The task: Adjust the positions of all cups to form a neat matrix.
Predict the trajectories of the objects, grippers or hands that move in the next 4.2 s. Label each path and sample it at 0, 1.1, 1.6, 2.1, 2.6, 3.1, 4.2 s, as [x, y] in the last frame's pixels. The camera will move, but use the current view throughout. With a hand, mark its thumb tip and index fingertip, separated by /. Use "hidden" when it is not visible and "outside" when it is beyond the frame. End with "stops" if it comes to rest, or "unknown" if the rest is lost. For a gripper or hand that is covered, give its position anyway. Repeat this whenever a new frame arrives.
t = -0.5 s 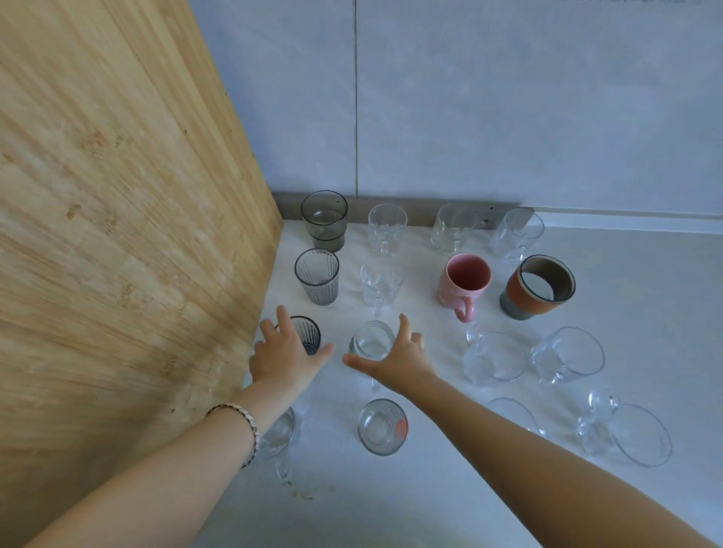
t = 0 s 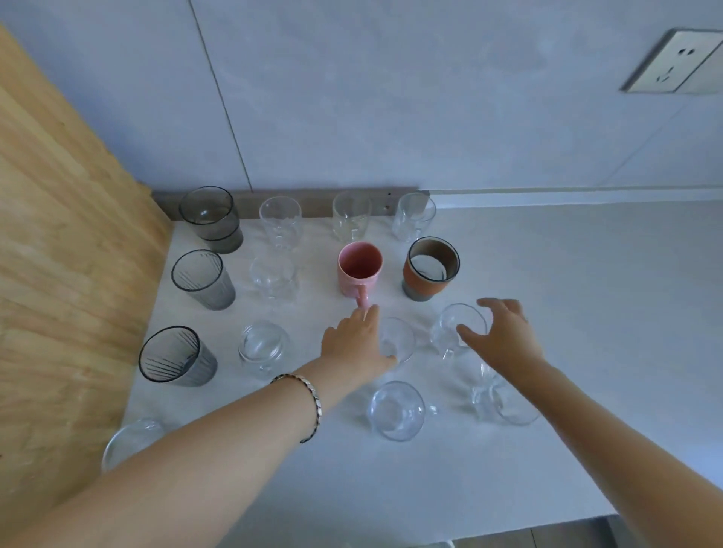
clear glass mug with handle: [392, 341] [364, 366] [365, 359] [377, 335] [374, 340] stops
clear faceted glass mug: [458, 330] [443, 354] [441, 335] stops
large clear glass mug: [138, 447] [138, 447] [138, 447] [138, 447] [138, 447] [145, 450] [156, 462]
small glass with red print: [267, 423] [267, 423] [267, 423] [267, 423] [264, 428] [261, 434] [256, 463]
left hand: [394, 355]/[376, 307] [386, 379]/[353, 340] [366, 385]/[367, 327] [406, 343]/[358, 320] [350, 340]/[329, 300] [175, 466]/[140, 418] [263, 461]/[265, 407]
right hand: [457, 327]/[477, 304] [435, 382]/[438, 322] [432, 359]/[449, 307] [433, 358]/[448, 306] [411, 341]/[422, 300] [241, 472]/[262, 402] [310, 467]/[311, 424]

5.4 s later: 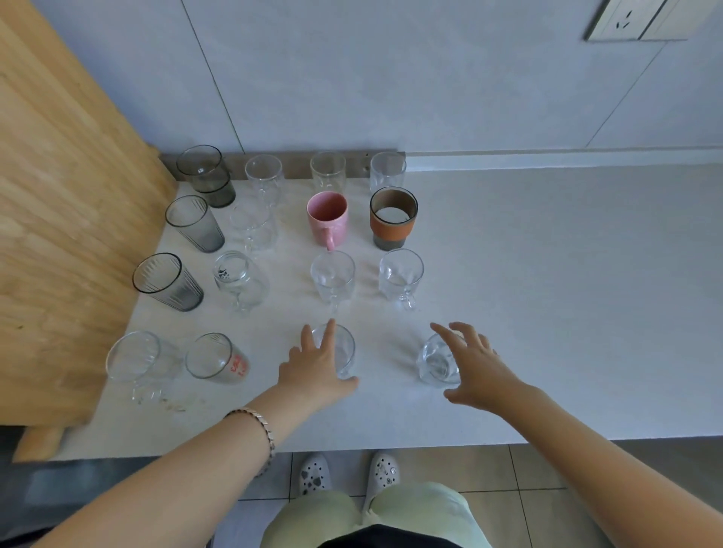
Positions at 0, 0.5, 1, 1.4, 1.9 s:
wide patterned glass mug: [442, 359] [407, 342] [410, 343] [413, 348] [413, 348]
left hand: [356, 380]/[334, 317] [351, 365]/[329, 315] [350, 363]/[332, 310] [329, 325]/[316, 299] [295, 312]/[290, 298]
right hand: [442, 391]/[432, 321] [382, 357]/[416, 316] [384, 354]/[425, 320] [390, 289]/[417, 243] [384, 279]/[417, 264]

